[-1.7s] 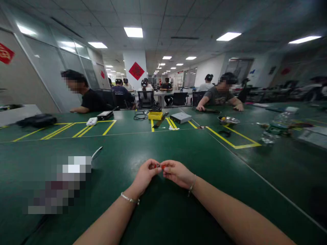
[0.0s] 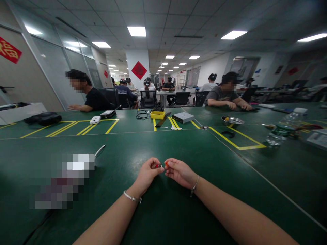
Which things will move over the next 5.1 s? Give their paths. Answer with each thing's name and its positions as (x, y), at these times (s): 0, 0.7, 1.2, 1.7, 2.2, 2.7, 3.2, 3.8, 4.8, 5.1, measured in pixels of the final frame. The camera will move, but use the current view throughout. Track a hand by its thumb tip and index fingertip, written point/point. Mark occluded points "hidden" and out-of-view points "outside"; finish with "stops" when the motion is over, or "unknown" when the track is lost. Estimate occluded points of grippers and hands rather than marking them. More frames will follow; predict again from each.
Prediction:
left hand: (164, 169)/(160, 165) (164, 167)/(161, 161) (165, 168)/(159, 166) (163, 166)/(162, 163) (165, 168)/(162, 165) (166, 170)/(161, 166) (160, 162)/(162, 160) (167, 171)/(160, 167) (161, 165)/(161, 160) (162, 167)/(162, 161)

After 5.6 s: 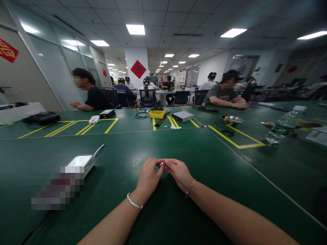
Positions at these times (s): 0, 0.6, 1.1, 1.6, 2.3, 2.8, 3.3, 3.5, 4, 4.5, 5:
small silver and dark metal USB piece: (160, 165) (179, 151) (216, 155) (254, 159) hidden hidden hidden hidden (161, 167) (161, 164) (160, 162)
small orange cap: (164, 163) hidden hidden (258, 160) (258, 160) (258, 160) (258, 160) (258, 160) (228, 161) (197, 163) (167, 164)
left hand: (162, 166)/(164, 163) (164, 170)/(163, 159) (163, 172)/(165, 168) (163, 172)/(164, 161) (163, 173)/(167, 166) (163, 173)/(167, 167) (166, 170)/(166, 169) (166, 170)/(167, 174) (160, 167)/(160, 174) (159, 161)/(164, 167) (161, 162)/(163, 162)
right hand: (166, 161)/(163, 162) (182, 152)/(182, 149) (257, 158)/(261, 161) (200, 147)/(197, 144) (240, 150)/(235, 151) unknown

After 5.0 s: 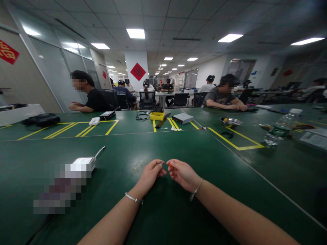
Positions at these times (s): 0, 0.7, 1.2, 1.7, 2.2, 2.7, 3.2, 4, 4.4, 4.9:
small silver and dark metal USB piece: (161, 164) (163, 166) (161, 166) (160, 165) (163, 163) (163, 163) (162, 167) (161, 167) (162, 168) (229, 146)
small orange cap: (170, 165) (166, 168) (169, 165) (169, 166) (168, 164) (169, 164) (168, 165) (165, 165) (165, 165) (198, 164)
right hand: (170, 163)/(168, 163) (168, 168)/(167, 167) (170, 163)/(167, 167) (169, 166)/(168, 165) (170, 164)/(169, 163) (170, 163)/(169, 163) (168, 164)/(167, 163) (167, 164)/(162, 165) (166, 167)/(163, 168) (229, 145)/(229, 146)

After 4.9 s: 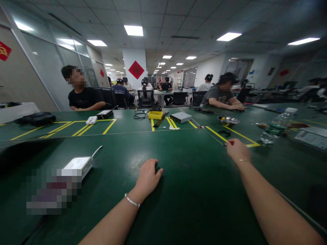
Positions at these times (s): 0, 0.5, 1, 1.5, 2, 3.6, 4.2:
small silver and dark metal USB piece: (226, 144) (236, 151) (250, 160) hidden hidden (157, 162) (156, 165)
small orange cap: (194, 163) (224, 162) (254, 161) hidden hidden hidden (166, 160)
left hand: (161, 170)/(159, 162) (161, 170)/(160, 164) (163, 174)/(166, 162) (163, 175)/(165, 164) (163, 176)/(166, 167) (158, 162)/(159, 159) (160, 168)/(156, 164)
right hand: (226, 144)/(226, 144) (250, 151)/(251, 151) (164, 180)/(158, 168) (239, 153)/(239, 151) (243, 154)/(240, 155) (241, 157)/(243, 158) (167, 157)/(170, 158)

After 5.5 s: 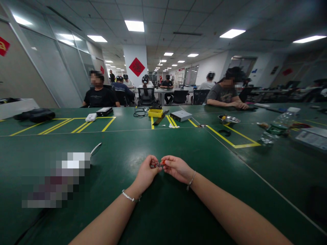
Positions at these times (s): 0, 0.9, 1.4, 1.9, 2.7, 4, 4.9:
small silver and dark metal USB piece: (159, 165) (159, 162) (155, 159) (156, 159) (155, 162) (161, 163) (158, 162)
left hand: (161, 168)/(158, 163) (160, 164)/(158, 159) (157, 160)/(158, 155) (157, 159)/(158, 157) (160, 165)/(156, 160) (161, 164)/(163, 161) (162, 166)/(160, 166)
right hand: (165, 163)/(164, 160) (165, 167)/(164, 163) (168, 154)/(167, 163) (165, 163)/(165, 161) (164, 165)/(163, 160) (165, 158)/(166, 160) (166, 156)/(160, 159)

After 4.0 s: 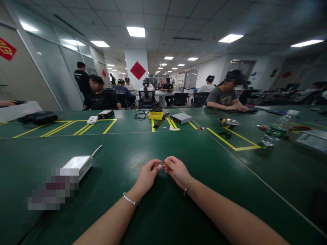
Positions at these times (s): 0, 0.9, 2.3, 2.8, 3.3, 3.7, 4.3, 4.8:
small silver and dark metal USB piece: (161, 165) (159, 164) (197, 145) (219, 152) (244, 159) (244, 159) hidden hidden
small orange cap: (165, 163) (163, 162) hidden hidden (248, 160) stops
left hand: (161, 166)/(163, 163) (162, 168)/(160, 168) (161, 169)/(160, 163) (161, 173)/(162, 170) (161, 170)/(162, 162) (161, 172)/(162, 162) (160, 173)/(164, 165) (162, 170)/(163, 165)
right hand: (165, 160)/(166, 162) (166, 158)/(161, 161) (199, 145)/(198, 145) (246, 159)/(249, 161) (196, 150)/(193, 145) (198, 151)/(194, 148) (242, 160)/(240, 156) (194, 151)/(192, 150)

